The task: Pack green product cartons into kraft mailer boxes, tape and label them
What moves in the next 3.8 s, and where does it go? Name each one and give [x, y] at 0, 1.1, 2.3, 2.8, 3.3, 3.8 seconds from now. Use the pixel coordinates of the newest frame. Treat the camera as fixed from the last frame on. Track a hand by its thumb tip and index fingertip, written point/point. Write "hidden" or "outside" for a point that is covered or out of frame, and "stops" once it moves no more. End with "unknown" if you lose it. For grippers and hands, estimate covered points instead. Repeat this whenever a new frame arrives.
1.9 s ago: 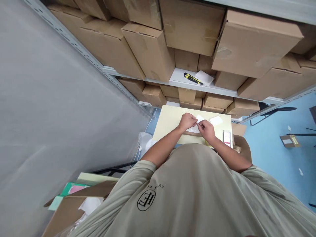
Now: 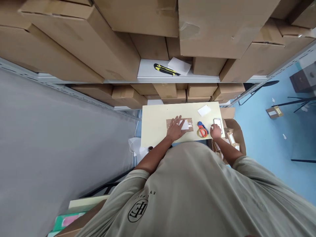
white shipping label: [184, 124] [180, 122] [254, 136] [263, 141] [269, 147] [268, 152]
kraft mailer box: [180, 125] [181, 123] [253, 137] [264, 143] [271, 150] [270, 153]
left hand: [185, 131]/[184, 120] [176, 131]/[170, 118] [169, 141]/[159, 132] [200, 146]/[195, 133] [208, 150]/[208, 136] [218, 149]/[221, 136]
right hand: [211, 128]/[210, 127] [188, 128]/[186, 117] [246, 146]/[261, 140] [255, 152]/[270, 146] [260, 158]/[276, 153] [257, 160]/[277, 157]

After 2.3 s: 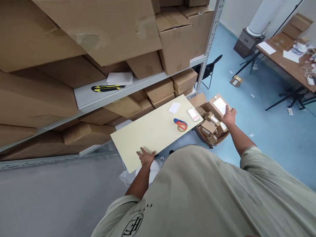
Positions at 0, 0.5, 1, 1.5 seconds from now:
white shipping label: [221, 105] [230, 106] [236, 108] [237, 112]
kraft mailer box: [220, 107] [229, 107] [235, 109] [236, 112]
left hand: [155, 150]/[140, 148] [185, 139]/[175, 130] [193, 137]/[187, 126] [201, 132]/[198, 120]
right hand: [219, 117]/[227, 106] [229, 117]/[236, 107] [234, 120]/[243, 109] [233, 123]/[245, 112]

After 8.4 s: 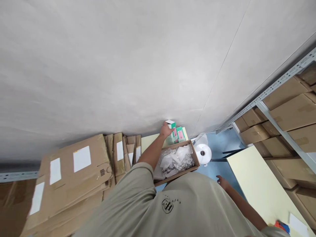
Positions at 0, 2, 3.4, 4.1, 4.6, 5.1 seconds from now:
green and pink product carton: [173, 132] outside outside outside outside outside
left hand: [174, 129]/[168, 124] outside outside outside outside outside
right hand: [216, 184]/[214, 179] outside outside outside outside outside

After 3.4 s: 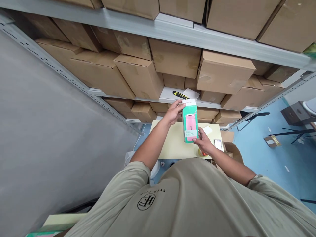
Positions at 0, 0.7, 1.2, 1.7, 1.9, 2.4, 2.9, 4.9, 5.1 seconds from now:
green and pink product carton: [191, 123] [197, 118] [192, 112] [192, 115] [190, 116] [192, 129] [198, 132] [192, 136] [193, 136]
left hand: [186, 103]/[185, 103] [195, 110]/[181, 99] [189, 101]/[187, 96] [186, 97]/[187, 95] [188, 100]/[187, 99] [192, 106]/[186, 109] [194, 127]/[196, 129] [187, 138]/[185, 132] [185, 137]/[184, 131]
right hand: [191, 139]/[193, 127] [193, 134]/[201, 122] [197, 128]/[188, 126] [189, 130]/[192, 120] [187, 133]/[191, 123] [191, 143]/[192, 130] [194, 145]/[196, 132] [195, 149]/[194, 135] [196, 149]/[194, 135]

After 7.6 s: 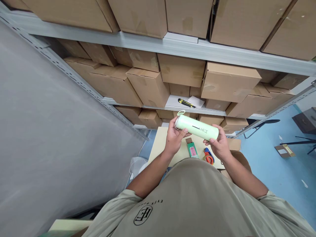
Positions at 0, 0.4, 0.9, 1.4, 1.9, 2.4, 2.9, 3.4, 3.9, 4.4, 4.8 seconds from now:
mint green bottle: [197, 128] [196, 128] [200, 129] [192, 132] [189, 129] [201, 144] [193, 138] [196, 127] [192, 132] [176, 143] [180, 143]
left hand: [187, 128]/[180, 118] [187, 129]/[178, 119] [187, 124]/[191, 126] [191, 128]/[193, 129] [193, 123]/[188, 116] [206, 157]/[202, 128] [203, 150]/[193, 120] [186, 127]/[181, 115] [188, 128]/[182, 123] [174, 138]/[166, 134] [177, 137]/[171, 136]
right hand: [208, 139]/[211, 126] [208, 136]/[211, 122] [200, 136]/[210, 119] [184, 140]/[189, 120] [188, 149]/[193, 136] [188, 153]/[188, 141] [191, 148]/[195, 135] [201, 137]/[211, 124] [203, 136]/[199, 134] [192, 160]/[197, 149] [194, 164]/[198, 151]

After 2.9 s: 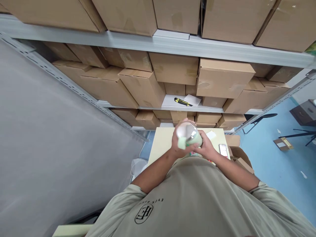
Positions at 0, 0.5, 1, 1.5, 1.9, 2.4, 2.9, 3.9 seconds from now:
green and pink product carton: [190, 148] [190, 148] [190, 148] [191, 148] [193, 150] [199, 138] stops
mint green bottle: [189, 136] [192, 125] [189, 130] [174, 143] [178, 142] [172, 128] [177, 125] [180, 126]
left hand: [200, 147]/[188, 118] [182, 125]/[177, 114] [184, 127]/[179, 122] [172, 138]/[163, 134] [174, 136]/[168, 135] [166, 126]/[160, 123] [177, 124]/[166, 117] [176, 122]/[168, 118]
right hand: [189, 147]/[192, 134] [198, 135]/[207, 121] [200, 133]/[197, 132] [192, 158]/[196, 148] [194, 162]/[197, 149] [203, 148]/[204, 136] stops

